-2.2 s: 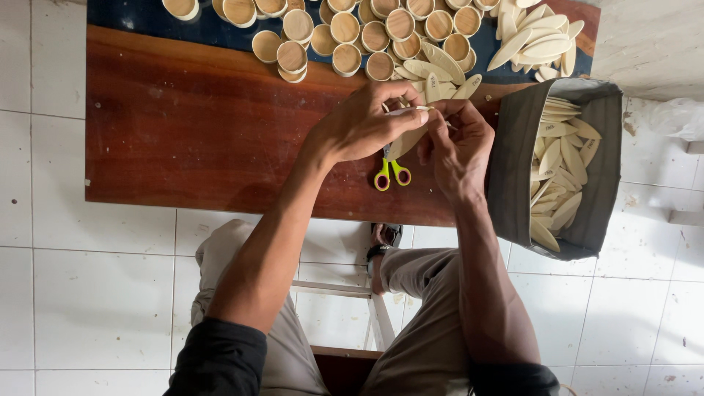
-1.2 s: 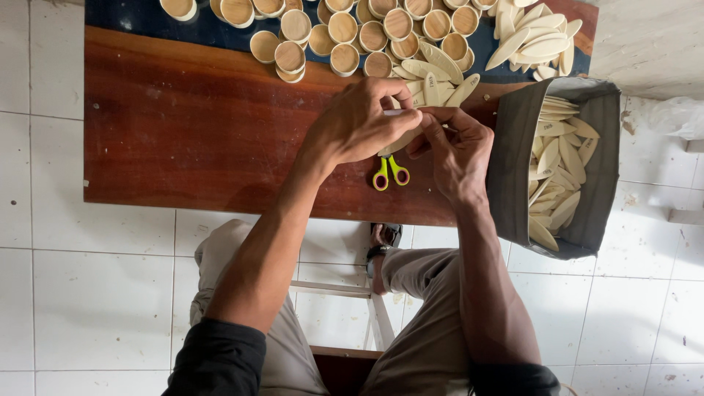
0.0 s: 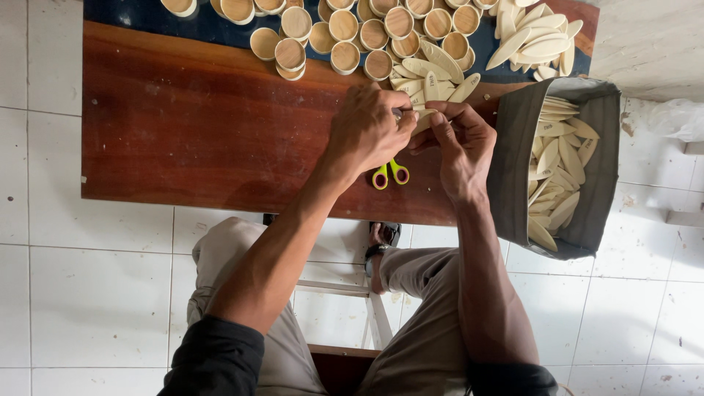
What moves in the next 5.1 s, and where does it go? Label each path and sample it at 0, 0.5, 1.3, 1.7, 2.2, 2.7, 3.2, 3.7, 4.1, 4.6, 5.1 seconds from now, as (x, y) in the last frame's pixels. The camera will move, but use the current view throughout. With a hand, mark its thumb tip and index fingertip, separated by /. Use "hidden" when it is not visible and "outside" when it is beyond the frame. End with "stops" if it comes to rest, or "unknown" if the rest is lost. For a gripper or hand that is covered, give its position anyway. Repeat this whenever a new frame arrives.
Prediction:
pale leaf-shaped wooden piece: (424, 120) (422, 117) (421, 116) (436, 115) (442, 88) (426, 91) (421, 93) (423, 91) (426, 92) (429, 89) (431, 88)
small folded gray sandpaper: (398, 113) (400, 112) (393, 109) (396, 98) (398, 83) (387, 89) (385, 89) (391, 90) (394, 93) (396, 92) hidden
left hand: (413, 115)/(408, 118) (412, 115)/(405, 116) (413, 112)/(397, 112) (427, 104)/(398, 96) (424, 104)/(405, 88) (402, 93)/(404, 105) (410, 91)/(402, 111) (410, 82)/(399, 104) (414, 87)/(402, 106) (420, 82)/(407, 102) (422, 82)/(412, 99)
right hand: (435, 114)/(426, 106) (426, 114)/(422, 105) (435, 109)/(426, 107) (452, 113)/(447, 110) (472, 91)/(466, 89) (446, 89)/(443, 84) (437, 92)/(438, 84) (442, 94)/(440, 82) (445, 91)/(443, 79) (445, 85)/(439, 82) (446, 81)/(440, 80)

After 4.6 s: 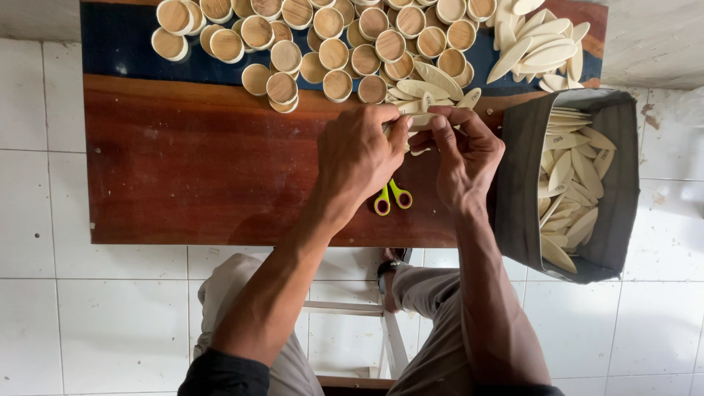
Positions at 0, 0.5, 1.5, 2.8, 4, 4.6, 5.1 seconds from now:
small folded gray sandpaper: (386, 128) hidden hidden hidden (389, 121) (382, 120) (381, 114)
left hand: (409, 116)/(399, 136) (411, 117)/(403, 133) (407, 115)/(397, 134) (410, 124)/(401, 133) (401, 131)/(392, 135) (395, 134)/(381, 124) (389, 120)/(384, 113)

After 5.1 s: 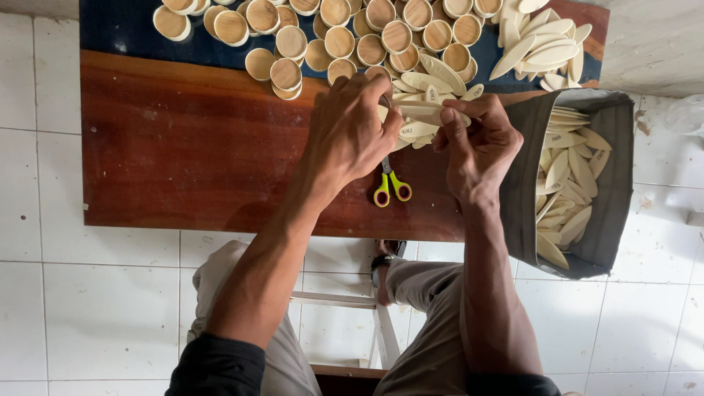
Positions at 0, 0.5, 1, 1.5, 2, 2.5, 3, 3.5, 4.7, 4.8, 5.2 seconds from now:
left hand: (395, 110)/(389, 102) (401, 106)/(393, 105) (409, 112)/(395, 106) (408, 110)/(393, 101) (408, 108)/(392, 113) (413, 109)/(396, 104) (412, 107)/(401, 103) (415, 106)/(402, 105) (420, 116)/(398, 105) (421, 116)/(399, 106) (425, 117)/(408, 110)
right hand: (446, 110)/(446, 105) (454, 107)/(451, 113) (451, 105)/(448, 107) (443, 109)/(441, 103) (442, 108)/(442, 104) (444, 105)/(445, 105) (447, 105)/(448, 103) (450, 103)/(452, 104) (434, 115)/(437, 118) (437, 114)/(439, 117) (441, 116)/(442, 118)

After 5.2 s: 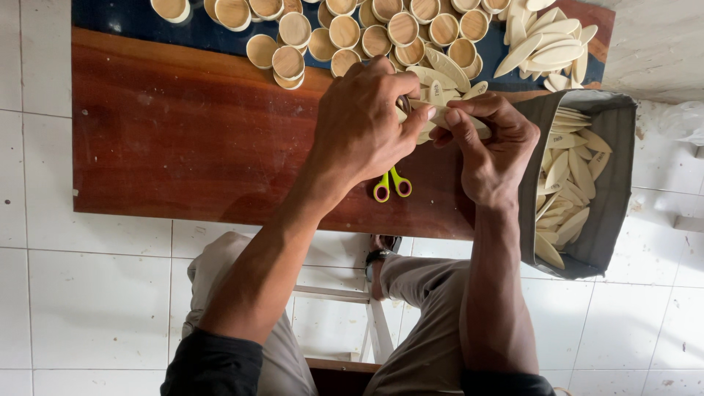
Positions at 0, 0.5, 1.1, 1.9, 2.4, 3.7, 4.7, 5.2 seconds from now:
left hand: (432, 112)/(415, 104) (434, 109)/(415, 105) (427, 119)/(414, 113) (420, 111)/(412, 124) (417, 112)/(403, 128) (419, 118)/(415, 126) (414, 118)/(403, 133) (416, 122)/(404, 134)
right hand: (449, 112)/(450, 114) (452, 110)/(452, 117) (441, 111)/(441, 123) (442, 112)/(442, 125) (440, 114)/(441, 127) (438, 122)/(442, 130) (443, 121)/(447, 127) (442, 120)/(445, 125)

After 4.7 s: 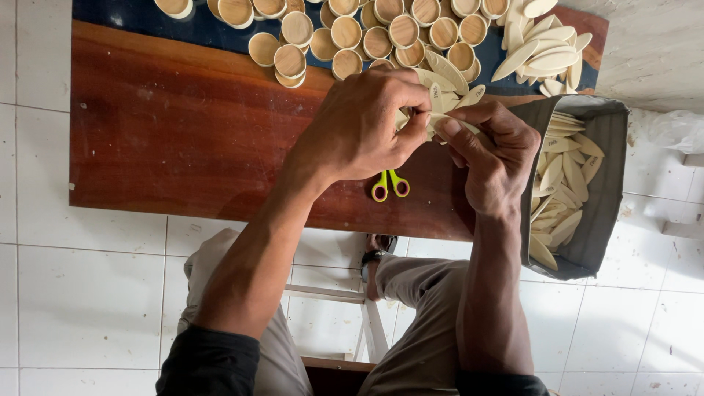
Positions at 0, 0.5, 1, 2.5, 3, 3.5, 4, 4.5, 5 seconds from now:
pale leaf-shaped wooden piece: (444, 123) (444, 123) (444, 124) (439, 137) (435, 134) (436, 135) (434, 143) (426, 140) (425, 137)
small folded gray sandpaper: hidden (401, 113) (400, 112) (397, 125) (397, 123) (397, 124) (394, 126) (394, 128) (399, 129)
left hand: (417, 117)/(406, 131) (419, 121)/(406, 132) (419, 116)/(406, 137) (416, 137)/(402, 156) (417, 137)/(407, 155) (417, 133)/(398, 157) (407, 131)/(385, 154) (408, 134)/(380, 153) (414, 136)/(390, 156)
right hand: (445, 120)/(449, 127) (444, 120)/(447, 125) (444, 123)/(447, 130) (426, 137)/(426, 157) (424, 128)/(426, 152) (425, 130)/(427, 154) (423, 142)/(420, 141) (415, 140)/(416, 147) (417, 140)/(422, 152)

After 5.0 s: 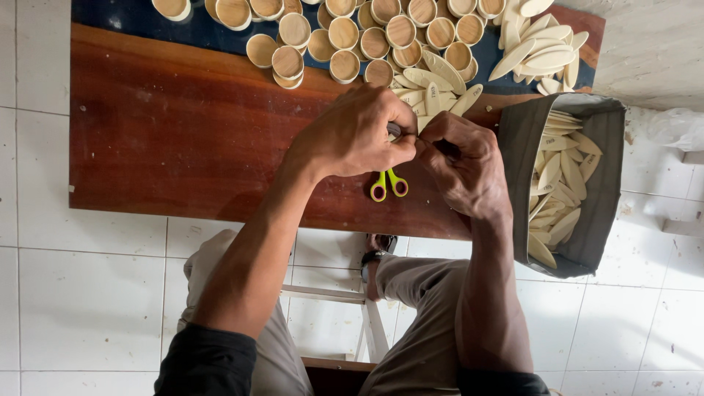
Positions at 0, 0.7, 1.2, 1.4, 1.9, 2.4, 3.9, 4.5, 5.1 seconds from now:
pale leaf-shaped wooden piece: (421, 137) (419, 133) (424, 137) (424, 139) (435, 116) (454, 102) (454, 125) stops
small folded gray sandpaper: (395, 130) (389, 126) (392, 129) (390, 127) (359, 136) (356, 137) hidden hidden hidden
left hand: (411, 136)/(387, 156) (413, 139)/(395, 153) (413, 144)/(398, 159) (414, 143)/(400, 158) (420, 110)/(411, 123) (419, 119)/(431, 38) (428, 122)/(395, 161) (435, 139)/(409, 167) (435, 133)/(415, 169)
right hand: (414, 141)/(419, 152) (416, 134)/(416, 146) (420, 143)/(422, 147) (420, 137)/(419, 138) (451, 110)/(446, 101) (494, 143)/(475, 127) (535, 109)/(518, 134) (488, 103)/(498, 141) (463, 114)/(459, 138)

